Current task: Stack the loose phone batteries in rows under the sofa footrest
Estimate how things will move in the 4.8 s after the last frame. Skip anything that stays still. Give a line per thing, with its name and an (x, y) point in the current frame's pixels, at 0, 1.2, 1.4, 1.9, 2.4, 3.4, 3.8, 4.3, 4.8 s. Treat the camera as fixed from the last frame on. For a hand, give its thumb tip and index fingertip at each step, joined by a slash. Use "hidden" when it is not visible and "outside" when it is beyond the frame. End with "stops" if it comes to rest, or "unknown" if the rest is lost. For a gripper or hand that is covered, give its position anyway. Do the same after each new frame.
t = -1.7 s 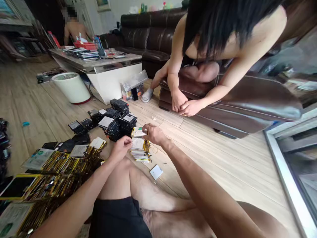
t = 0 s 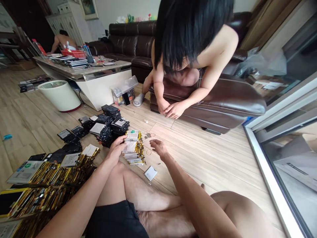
white battery with green logo: (132, 135) (132, 133) (135, 126) (128, 145) (129, 144) (130, 145) (131, 145) (128, 149) (130, 145)
small black phone part: hidden (155, 145) (155, 145) (155, 145) (155, 145) (153, 164) (152, 172) (152, 169) (152, 169)
right hand: (151, 140)/(149, 143) (135, 133)/(134, 129) (137, 130)/(137, 126) (131, 152)/(128, 148) (133, 151)/(130, 148) (156, 148)/(157, 141) (150, 175)/(145, 168) (145, 124)/(146, 120) (150, 160)/(145, 156)

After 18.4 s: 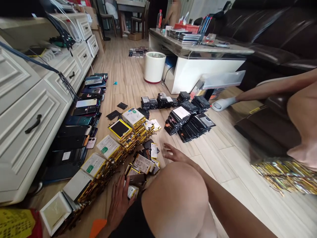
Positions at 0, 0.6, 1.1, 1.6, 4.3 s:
triple stack of yellow-edged batteries: (74, 195) (74, 195) (74, 195) (74, 195) (86, 186)
heap of loose batteries: (141, 169) (139, 168) (124, 219) outside outside
yellow and red bag: (20, 223) (20, 223) (20, 223) hidden outside
left hand: (131, 192)/(127, 178) (130, 193)/(127, 179) (117, 205)/(114, 192) (20, 227)/(26, 221) (58, 198)/(70, 187)
right hand: (163, 155)/(163, 143) (149, 166)/(143, 155) (158, 167)/(156, 164) (165, 153)/(165, 155) unknown

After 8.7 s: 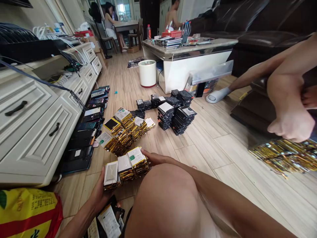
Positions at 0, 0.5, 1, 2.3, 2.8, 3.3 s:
triple stack of yellow-edged batteries: (126, 169) (154, 154) (202, 153) outside outside outside

